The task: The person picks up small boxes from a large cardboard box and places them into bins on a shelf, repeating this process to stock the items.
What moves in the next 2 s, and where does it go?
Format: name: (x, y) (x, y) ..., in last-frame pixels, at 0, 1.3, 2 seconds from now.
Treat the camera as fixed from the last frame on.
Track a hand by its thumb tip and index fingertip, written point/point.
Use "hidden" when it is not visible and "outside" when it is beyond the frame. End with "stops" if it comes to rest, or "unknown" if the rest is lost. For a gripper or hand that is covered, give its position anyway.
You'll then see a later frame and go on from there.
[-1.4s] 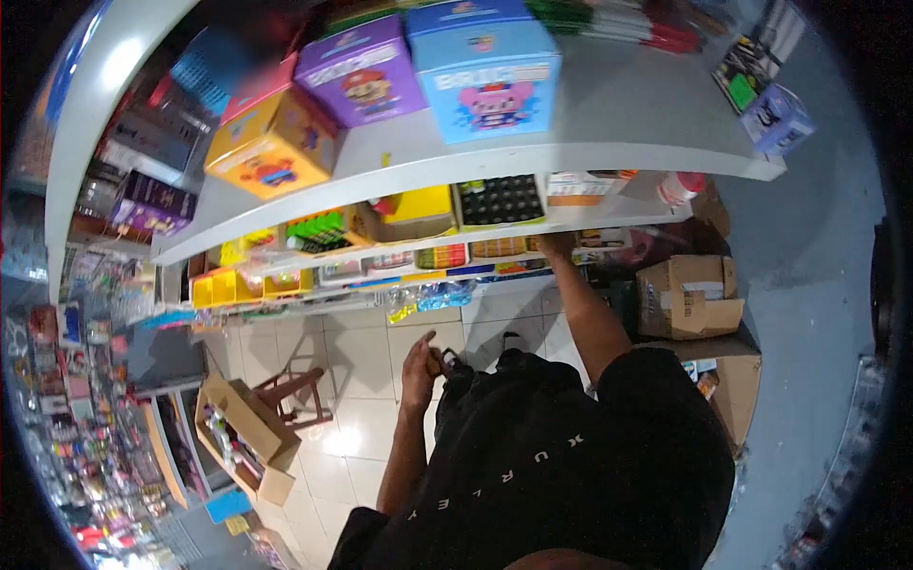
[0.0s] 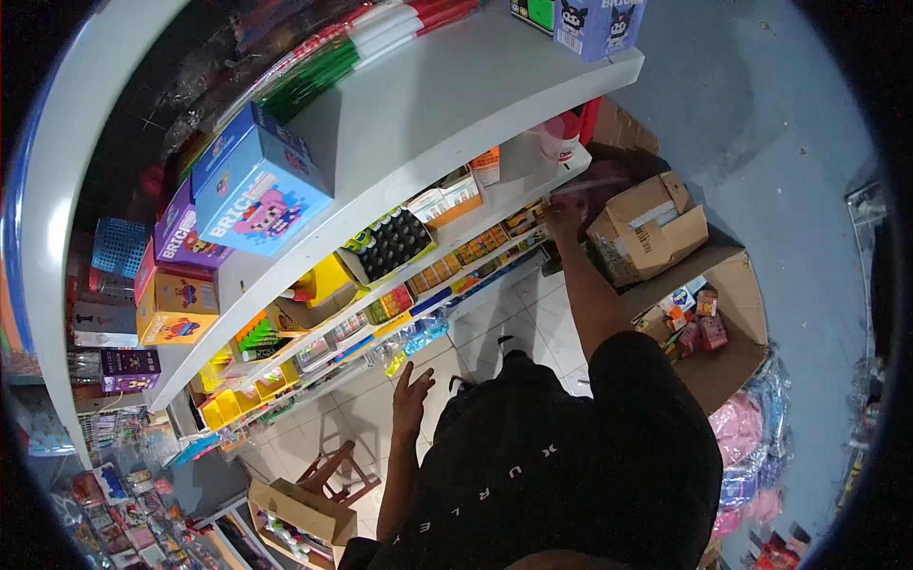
left hand: (425, 379)/(411, 364) (442, 376)/(427, 361) (459, 419)/(453, 395)
right hand: (543, 204)/(551, 199) (539, 233)/(543, 224) (516, 407)/(520, 396)

